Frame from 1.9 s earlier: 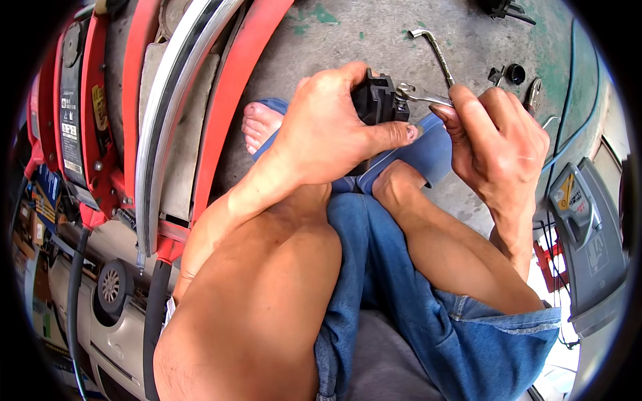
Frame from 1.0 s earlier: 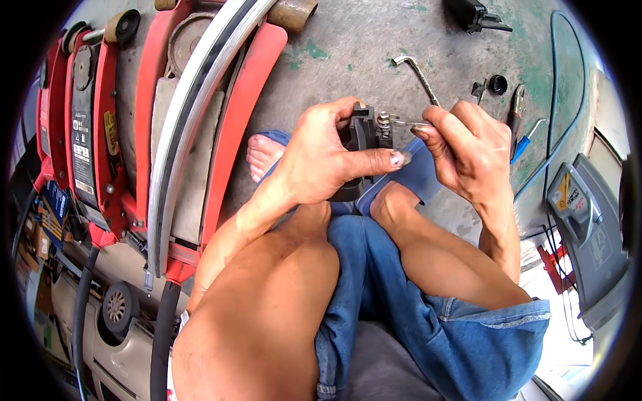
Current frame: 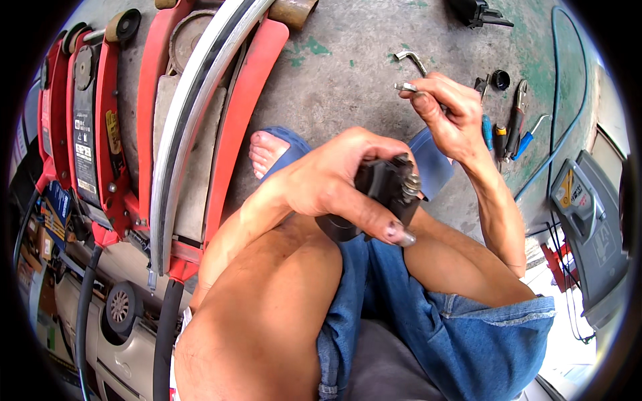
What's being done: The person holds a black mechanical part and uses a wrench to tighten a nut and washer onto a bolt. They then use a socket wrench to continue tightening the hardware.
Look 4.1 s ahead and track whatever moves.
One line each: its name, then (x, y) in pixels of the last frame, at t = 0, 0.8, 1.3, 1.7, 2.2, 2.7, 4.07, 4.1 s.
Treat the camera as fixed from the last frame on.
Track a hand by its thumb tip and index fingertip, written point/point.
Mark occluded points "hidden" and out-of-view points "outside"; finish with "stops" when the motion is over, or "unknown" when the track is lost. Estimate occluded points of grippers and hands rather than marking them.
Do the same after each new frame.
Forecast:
black plastic mechanical part with bolt: (375, 194) (364, 150) stops
silver combination wrench: (429, 97) (416, 105) (419, 107) (422, 108) (418, 109) stops
small silver nut: (412, 181) (389, 125) (393, 122) (393, 123) (394, 125) (392, 126) stops
left hand: (388, 242)/(404, 195) (392, 166)/(372, 143) (390, 167)/(377, 142) (404, 168)/(382, 146) (401, 171)/(382, 147) (398, 171)/(384, 148) stops
right hand: (403, 102)/(405, 91) (385, 130)/(381, 108) (395, 119)/(384, 97) (400, 120)/(391, 105) (404, 123)/(392, 109) (395, 126)/(383, 116) (388, 129)/(380, 114) (386, 129)/(379, 115)

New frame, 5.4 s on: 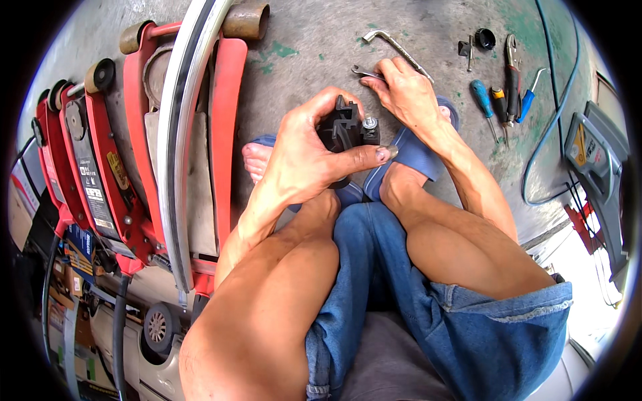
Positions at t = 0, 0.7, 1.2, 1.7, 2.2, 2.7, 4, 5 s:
black plastic mechanical part with bolt: (343, 136) (334, 121) (336, 125) (335, 121) (335, 112) (339, 124) (347, 159) (352, 143)
silver combination wrench: (383, 80) (410, 97) (392, 104) (411, 112) (408, 108) (411, 115) (394, 120) (426, 122)
left hand: (385, 158)/(361, 122) (364, 121)/(344, 111) (368, 127)/(349, 116) (372, 128)/(344, 115) (367, 119)/(333, 102) (372, 137)/(339, 112) (358, 166)/(378, 125) (384, 150)/(357, 135)
right hand: (366, 82)/(382, 76) (404, 106)/(398, 89) (390, 114)/(385, 98) (399, 123)/(386, 96) (393, 118)/(388, 88) (402, 126)/(398, 97) (373, 123)/(378, 117) (418, 135)/(411, 110)

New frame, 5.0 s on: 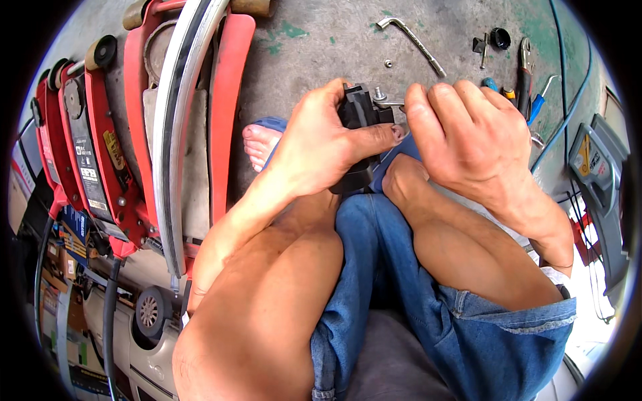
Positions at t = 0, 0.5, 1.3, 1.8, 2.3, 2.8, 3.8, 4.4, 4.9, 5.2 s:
black plastic mechanical part with bolt: (362, 128) (362, 146) (362, 137) (364, 138) (360, 150) (366, 132) (361, 108) (370, 120) (367, 149) (363, 149)
silver combination wrench: (441, 113) (413, 103) (436, 106) (436, 115) (409, 106) (436, 103) (455, 104) (458, 108) (425, 109) (416, 102)
left hand: (396, 138)/(367, 121) (373, 170)/(405, 112) (408, 152)/(389, 135) (401, 152)/(374, 127) (367, 172)/(411, 105) (413, 153)/(389, 131) (393, 123)/(354, 95) (404, 137)/(373, 113) (404, 171)/(384, 139) (384, 171)/(410, 104)
right hand: (432, 126)/(427, 99) (393, 103)/(404, 94) (442, 122)/(433, 88) (434, 124)/(431, 101) (390, 104)/(395, 87) (436, 103)/(435, 83) (448, 112)/(424, 69) (445, 114)/(434, 79) (420, 112)/(427, 98) (396, 102)/(397, 84)

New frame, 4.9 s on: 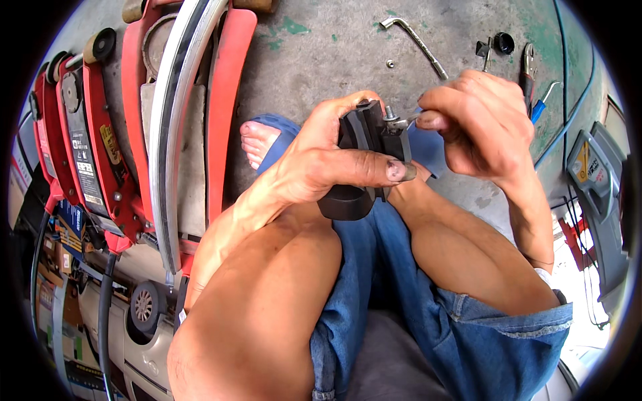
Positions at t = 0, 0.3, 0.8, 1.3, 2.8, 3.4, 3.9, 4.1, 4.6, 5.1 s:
black plastic mechanical part with bolt: (366, 150) (363, 151) (359, 144) (373, 162) (364, 160) (367, 141) (370, 120) (372, 119) (368, 132) (372, 161)
silver combination wrench: (426, 112) (418, 105) (433, 94) (443, 96) (424, 124) (442, 104) (442, 100) (438, 103) (442, 112) (427, 134)
left hand: (404, 174)/(384, 141) (384, 174)/(412, 107) (397, 163)/(398, 124) (411, 207)/(404, 145) (376, 196)/(406, 126) (411, 172)/(398, 131) (406, 138)/(375, 113) (404, 137)/(370, 110) (400, 156)/(370, 120) (393, 205)/(401, 133)
right hand: (421, 115)/(429, 101) (398, 105)/(399, 85) (427, 92)/(428, 75) (451, 101)/(437, 81) (403, 124)/(404, 107) (439, 102)/(446, 87) (447, 107)/(444, 87) (447, 112)/(444, 92) (455, 119)/(445, 100) (401, 131)/(403, 117)

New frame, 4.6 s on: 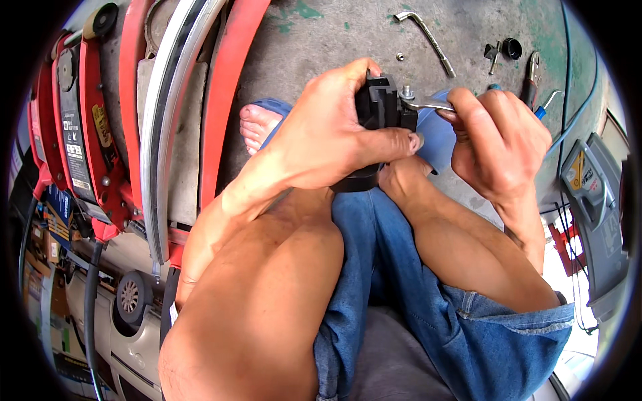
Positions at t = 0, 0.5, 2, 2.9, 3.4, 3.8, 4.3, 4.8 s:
black plastic mechanical part with bolt: (381, 120) (387, 150) (392, 114) (385, 103) (383, 143) (392, 136) (388, 115) (387, 97)
silver combination wrench: (456, 107) (443, 128) (461, 100) (452, 93) (441, 118) (456, 104) (465, 106) (460, 92)
left hand: (413, 148)/(384, 108) (408, 197)/(416, 124) (411, 138)/(391, 99) (411, 124)/(385, 95) (402, 180)/(417, 117) (414, 173)/(427, 116) (417, 141)/(397, 99) (414, 118)/(382, 86)
right hand: (468, 116)/(462, 96) (419, 122)/(418, 108) (446, 98)/(456, 87) (456, 97)/(456, 81) (427, 119)/(420, 100) (434, 105)/(437, 93) (456, 101)/(468, 85) (454, 97)/(467, 79)

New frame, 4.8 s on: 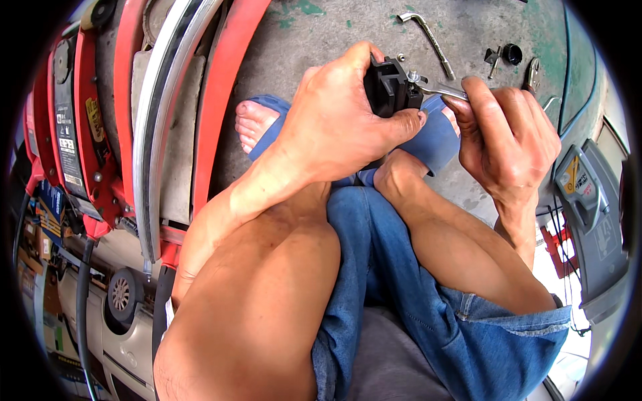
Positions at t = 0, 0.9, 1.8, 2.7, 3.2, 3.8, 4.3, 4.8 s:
black plastic mechanical part with bolt: (389, 97) (396, 122) (381, 103) (382, 104) (384, 107) (387, 107) (392, 132) (393, 133)
silver combination wrench: (462, 95) (468, 109) (433, 97) hidden hidden hidden (407, 93) (407, 93)
small silver nut: (400, 57) (400, 57) hidden hidden hidden (408, 56) (419, 94) (422, 100)
left hand: (415, 120)/(385, 86) (419, 153)/(403, 105) (421, 119)/(396, 94) (422, 119)/(401, 93) (428, 118)/(405, 95) (418, 128)/(394, 99) (419, 158)/(408, 129) (416, 159)/(404, 135)
right hand: (456, 100)/(470, 83) (443, 97)/(459, 88) (415, 93)/(424, 87) (410, 61)/(410, 44) (410, 69)/(404, 50) (414, 59)/(409, 48) (433, 100)/(423, 73) (435, 109)/(426, 83)

